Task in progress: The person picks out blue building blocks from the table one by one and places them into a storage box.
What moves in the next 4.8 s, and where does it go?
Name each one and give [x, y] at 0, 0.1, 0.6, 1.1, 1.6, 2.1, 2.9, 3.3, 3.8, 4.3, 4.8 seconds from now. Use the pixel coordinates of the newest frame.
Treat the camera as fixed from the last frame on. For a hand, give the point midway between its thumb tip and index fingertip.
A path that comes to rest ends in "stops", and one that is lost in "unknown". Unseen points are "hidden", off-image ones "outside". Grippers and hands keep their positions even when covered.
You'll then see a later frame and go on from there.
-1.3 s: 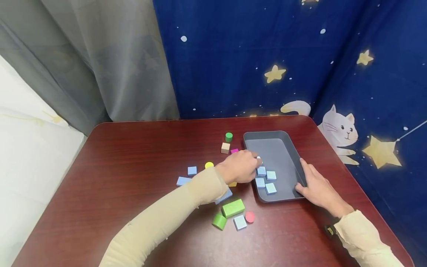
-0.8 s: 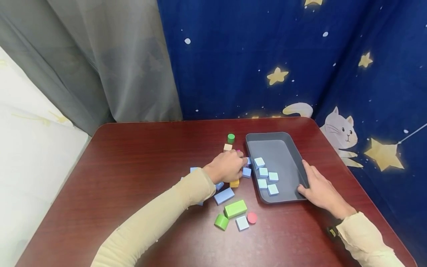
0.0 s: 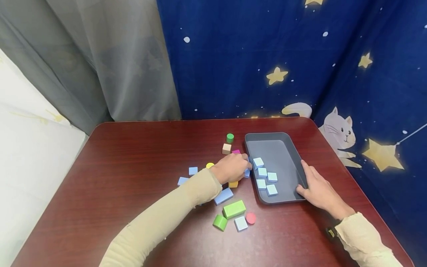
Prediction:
left hand: [244, 171] [244, 171] [244, 175] [244, 172] [246, 168] [253, 169] [262, 172] [267, 176] [272, 183] [273, 188] [275, 186]

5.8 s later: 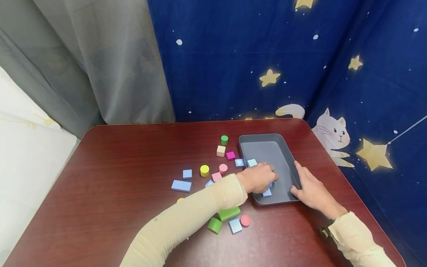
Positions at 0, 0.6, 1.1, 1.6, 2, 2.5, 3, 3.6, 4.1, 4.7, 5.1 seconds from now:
left hand: [268, 182] [261, 174] [241, 165] [237, 167] [237, 165] [238, 164] [235, 165] [236, 159] [241, 159] [253, 169] [261, 176]

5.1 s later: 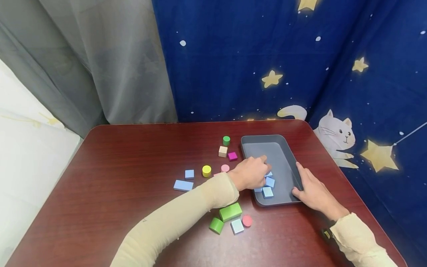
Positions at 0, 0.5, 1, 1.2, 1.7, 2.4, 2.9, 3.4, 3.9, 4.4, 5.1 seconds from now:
light blue square block: [254, 164] [254, 164] [254, 159] [254, 156] stops
left hand: [263, 177] [264, 183] [262, 179] [259, 176] [258, 175] [259, 175] [252, 166] [226, 160] [196, 165] [191, 174] [191, 172]

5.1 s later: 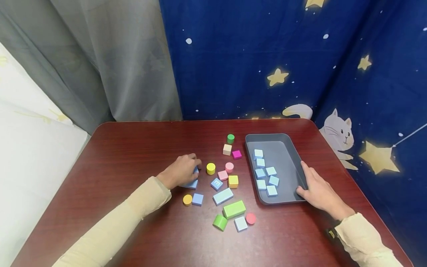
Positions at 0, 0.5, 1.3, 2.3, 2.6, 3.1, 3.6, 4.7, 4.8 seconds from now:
light blue square block: [195, 170] [205, 161] [236, 160] hidden hidden hidden hidden [286, 191] [286, 191]
left hand: [195, 170] [201, 163] [233, 161] [269, 172] [280, 182] [285, 190] [288, 190] [269, 171] [267, 170]

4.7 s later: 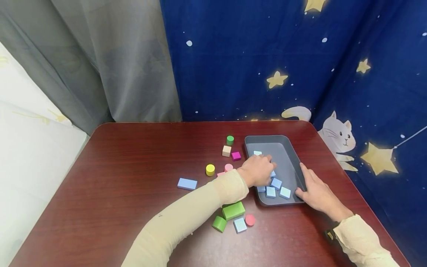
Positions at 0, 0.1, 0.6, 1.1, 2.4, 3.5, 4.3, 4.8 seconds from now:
long flat blue block: [187, 184] [187, 184] [187, 184] [187, 184] [187, 184] [190, 184] [206, 174] [221, 171]
left hand: [268, 172] [266, 171] [260, 168] [249, 155] [195, 162] [190, 185] [207, 175] [223, 173]

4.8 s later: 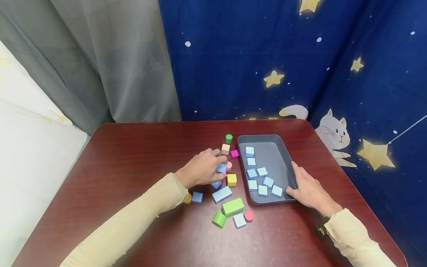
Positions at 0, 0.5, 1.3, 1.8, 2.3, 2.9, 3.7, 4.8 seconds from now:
long flat blue block: [220, 168] [250, 170] [272, 165] [271, 164] [270, 165] [265, 163] stops
left hand: [222, 170] [250, 169] [273, 166] [271, 164] [270, 164] [253, 156] [207, 189] [197, 196]
right hand: [287, 176] [287, 182] [281, 183] [282, 184] stops

